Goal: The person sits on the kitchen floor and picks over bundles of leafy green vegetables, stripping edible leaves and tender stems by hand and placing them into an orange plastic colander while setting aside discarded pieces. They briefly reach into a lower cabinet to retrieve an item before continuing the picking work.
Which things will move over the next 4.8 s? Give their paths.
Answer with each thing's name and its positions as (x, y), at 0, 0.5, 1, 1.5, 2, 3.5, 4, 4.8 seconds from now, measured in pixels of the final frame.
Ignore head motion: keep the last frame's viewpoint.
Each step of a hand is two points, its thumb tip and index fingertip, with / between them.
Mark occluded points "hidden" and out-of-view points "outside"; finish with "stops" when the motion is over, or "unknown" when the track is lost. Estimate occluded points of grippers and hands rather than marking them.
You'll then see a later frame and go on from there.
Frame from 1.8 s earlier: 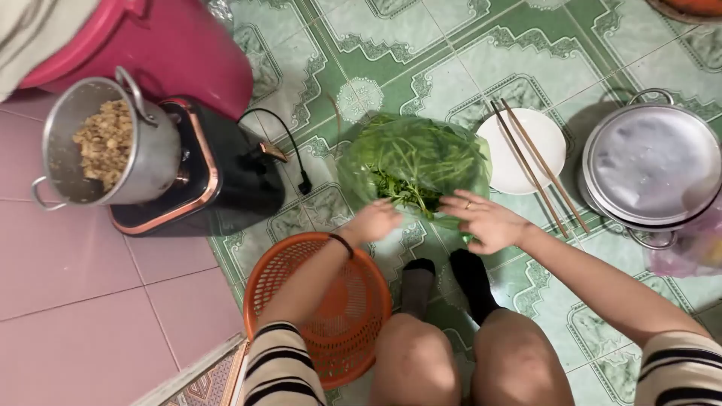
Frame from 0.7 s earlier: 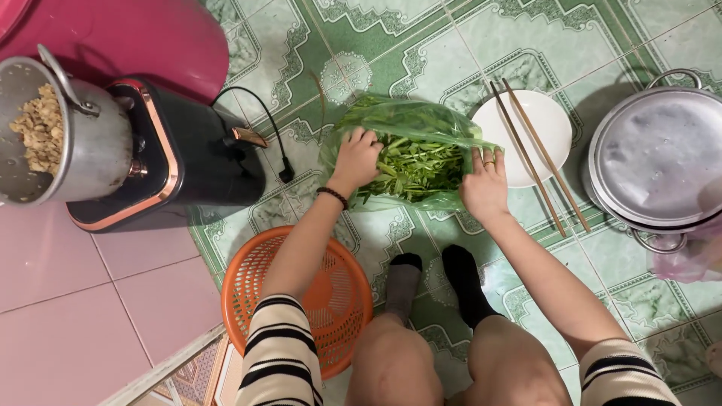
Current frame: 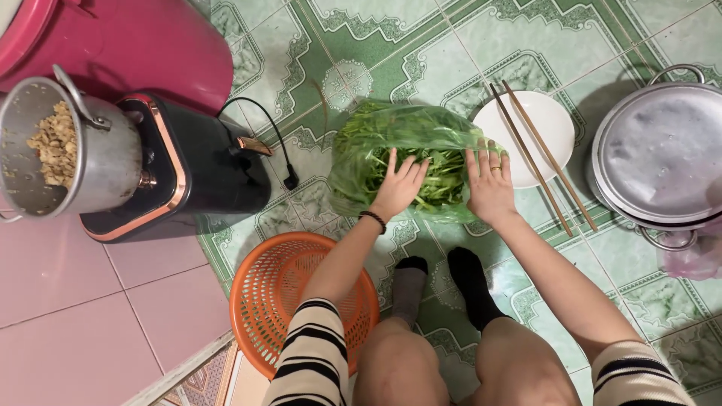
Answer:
green plastic bag: (406, 152) (402, 149) (403, 150) (409, 145) (405, 144) (463, 165) stops
bunch of small-leaved herbs: (431, 175) (431, 175) (431, 175) (421, 164) (426, 169) (419, 157) (673, 243) (699, 228)
left hand: (411, 178)/(423, 156) (407, 197)/(423, 181) (412, 190)/(432, 174) (395, 163)/(390, 142) (410, 170)/(420, 146) (410, 114)/(417, 103) (676, 130)/(696, 102) (716, 162)/outside
right hand: (478, 191)/(471, 147) (480, 189)/(470, 146) (479, 194)/(472, 155) (485, 196)/(487, 174) (482, 193)/(478, 172) (480, 141)/(454, 110) outside/(658, 132) (682, 263)/(627, 234)

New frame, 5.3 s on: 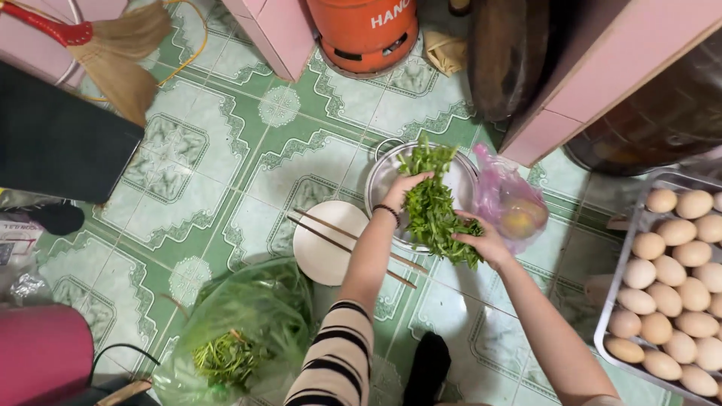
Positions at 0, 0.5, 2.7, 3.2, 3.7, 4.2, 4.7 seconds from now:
bunch of small-leaved herbs: (434, 205) (453, 199) (432, 203) stops
orange plastic colander: outside outside (251, 364) (254, 366) (258, 367) stops
orange-handled scissors: hidden hidden hidden outside outside (329, 232) outside
left hand: (429, 172)/(430, 172) (359, 205)/(355, 195) (308, 329)/(301, 343) outside outside (315, 261)/(323, 248) (279, 399)/(251, 355)
right hand: (453, 239)/(453, 214) (471, 243)/(490, 223) (385, 269)/(385, 238) unknown

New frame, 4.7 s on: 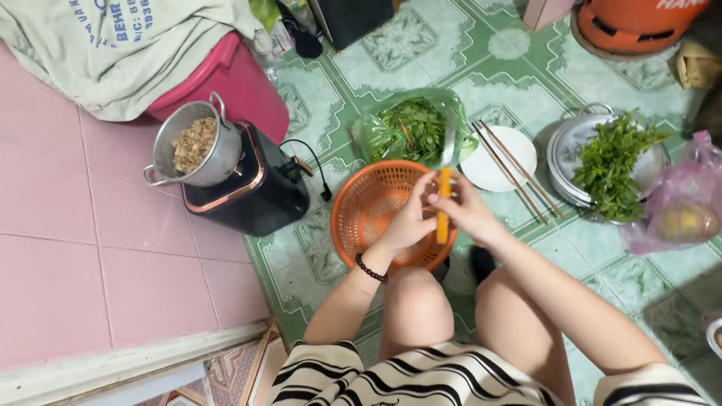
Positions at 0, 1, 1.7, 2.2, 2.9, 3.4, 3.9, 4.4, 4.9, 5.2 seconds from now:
green plastic bag: (413, 127) (413, 127) (413, 127) (413, 127) (413, 127) (413, 127) (424, 113) (419, 129) (426, 134) (421, 129)
orange plastic colander: (389, 217) (389, 217) (389, 217) (389, 217) (389, 217) (389, 217) (389, 217) (389, 217) (389, 217) (399, 229)
orange-handled scissors: (444, 189) (373, 179) (389, 166) (390, 160) (381, 157) (318, 241) (323, 226) stops
left hand: (443, 209)/(437, 173) (382, 194)/(377, 194) (399, 182)/(397, 183) (396, 176)/(394, 179) (383, 174)/(384, 166) (321, 253)/(310, 242) (406, 160)/(410, 148) (379, 170)/(376, 171) (405, 164)/(394, 131) (400, 152)/(386, 119)
right hand: (435, 194)/(447, 167) (407, 151)/(408, 150) (421, 149)/(423, 150) (422, 147)/(424, 147) (424, 154)/(427, 153) (454, 193)/(454, 192) (442, 134)/(435, 124) (426, 113)/(419, 98) (430, 171)/(429, 161) (442, 219)/(462, 194)

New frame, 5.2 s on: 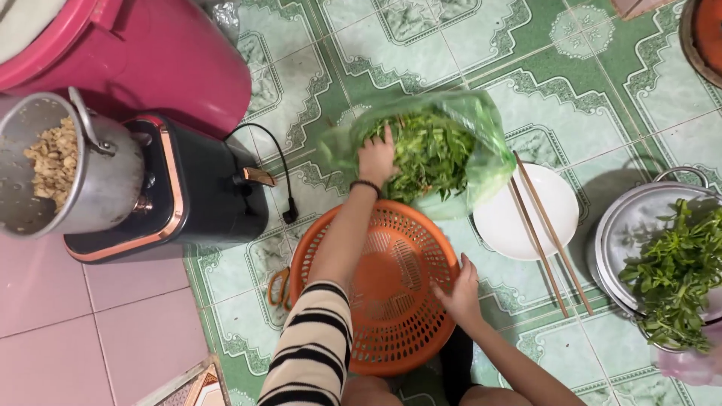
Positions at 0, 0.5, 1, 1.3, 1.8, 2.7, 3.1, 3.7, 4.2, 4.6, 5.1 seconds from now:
green plastic bag: (426, 147) (433, 140) (427, 139) (431, 124) (445, 123) (445, 129) stops
orange plastic colander: (377, 286) (370, 288) (370, 288) (370, 285) (413, 277) (422, 284) stops
bunch of water spinach: (420, 152) (427, 153) (422, 150) (425, 122) (422, 120) (399, 141) (381, 170) (453, 300) (564, 320) (550, 273) (501, 219)
thick-stemmed herb sprigs: hidden hidden hidden hidden hidden hidden (408, 203) (500, 229) (630, 313) outside outside
left hand: (395, 171)/(383, 125) (403, 162)/(387, 138) (391, 159)/(399, 125) (393, 140)/(386, 90) (384, 112)/(395, 58) (364, 168)/(343, 113) (341, 201)/(316, 144) (403, 305)/(407, 250) (499, 327)/(514, 305) (523, 315)/(535, 303) (485, 294)/(487, 269)
right hand: (432, 282)/(462, 254) (439, 215)/(445, 208) (427, 242)/(440, 225) (432, 290)/(445, 270) (476, 246)/(485, 223) (423, 183)/(421, 175) (429, 191)/(418, 183) (468, 307)/(465, 280) (645, 400)/(614, 388) outside outside

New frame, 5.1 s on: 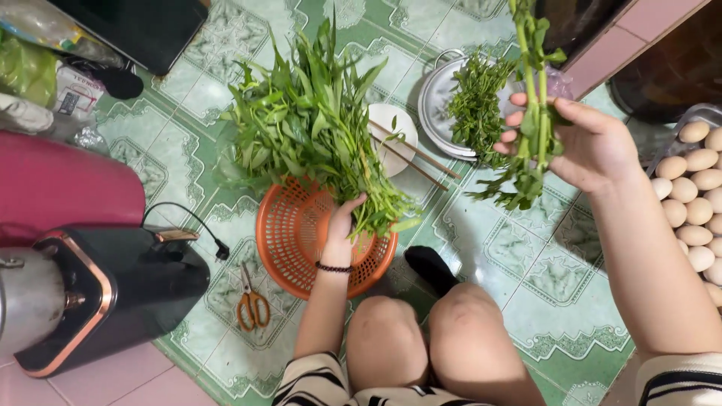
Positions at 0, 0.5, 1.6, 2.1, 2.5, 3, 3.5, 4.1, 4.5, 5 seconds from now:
orange plastic colander: (322, 231) (322, 231) (322, 231) (324, 209) (277, 259) (290, 232) stops
bunch of water spinach: (316, 135) (318, 112) (460, 98) (432, 95) (341, 140) (343, 159) stops
thick-stemmed herb sprigs: (532, 113) (503, 69) hidden hidden (449, 80) stops
single water spinach stem: hidden hidden hidden hidden hidden hidden (409, 176) (371, 187) (354, 197) (341, 192)
left hand: (363, 198)/(360, 184) (353, 194)/(350, 182) (443, 196)/(421, 167) (387, 256)/(398, 233) (351, 289)/(355, 264) (372, 247)/(369, 226) (354, 241)/(353, 232) (363, 190)/(362, 180) (370, 189)/(368, 180) (333, 175)/(340, 173)
right hand: (559, 100)/(517, 99) (515, 64)/(496, 46) (454, 192)/(449, 179) (450, 171)/(450, 156) (386, 192)/(397, 166) (396, 195)/(399, 175) (416, 185)/(412, 178) (403, 183)/(401, 183) (384, 189)/(381, 185) (414, 169)/(415, 164)

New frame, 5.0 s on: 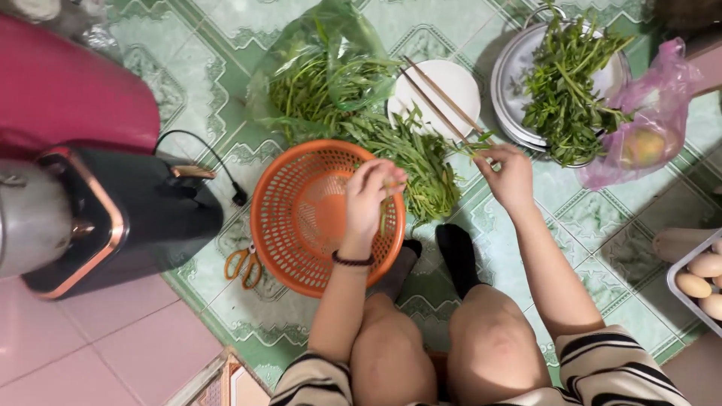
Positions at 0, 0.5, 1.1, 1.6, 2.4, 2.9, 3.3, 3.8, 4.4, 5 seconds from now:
single water spinach stem: (389, 189) (371, 193) (355, 197) hidden hidden hidden hidden hidden hidden hidden
single water spinach stem: hidden (466, 164) (462, 148) (438, 192) (412, 186) (379, 210) (378, 212) (369, 212) (366, 190) hidden
single water spinach stem: hidden hidden hidden hidden hidden hidden (453, 184) (451, 179) (455, 141) (431, 200)
left hand: (384, 168)/(391, 165) (365, 174)/(374, 172) (353, 180)/(361, 179) (414, 182)/(429, 165) (421, 194)/(419, 187) (367, 170)/(378, 170) (366, 170)/(379, 166) (366, 172)/(379, 168) (370, 176)/(375, 159) (431, 204)/(431, 195)
right hand: (473, 167)/(475, 161) (463, 181)/(469, 182) (456, 154)/(457, 154) (436, 185)/(426, 177) (426, 192)/(431, 191) (464, 187)/(466, 185) (457, 198)/(458, 193) (458, 187)/(459, 193) (496, 180)/(494, 185) (487, 211)/(484, 215)

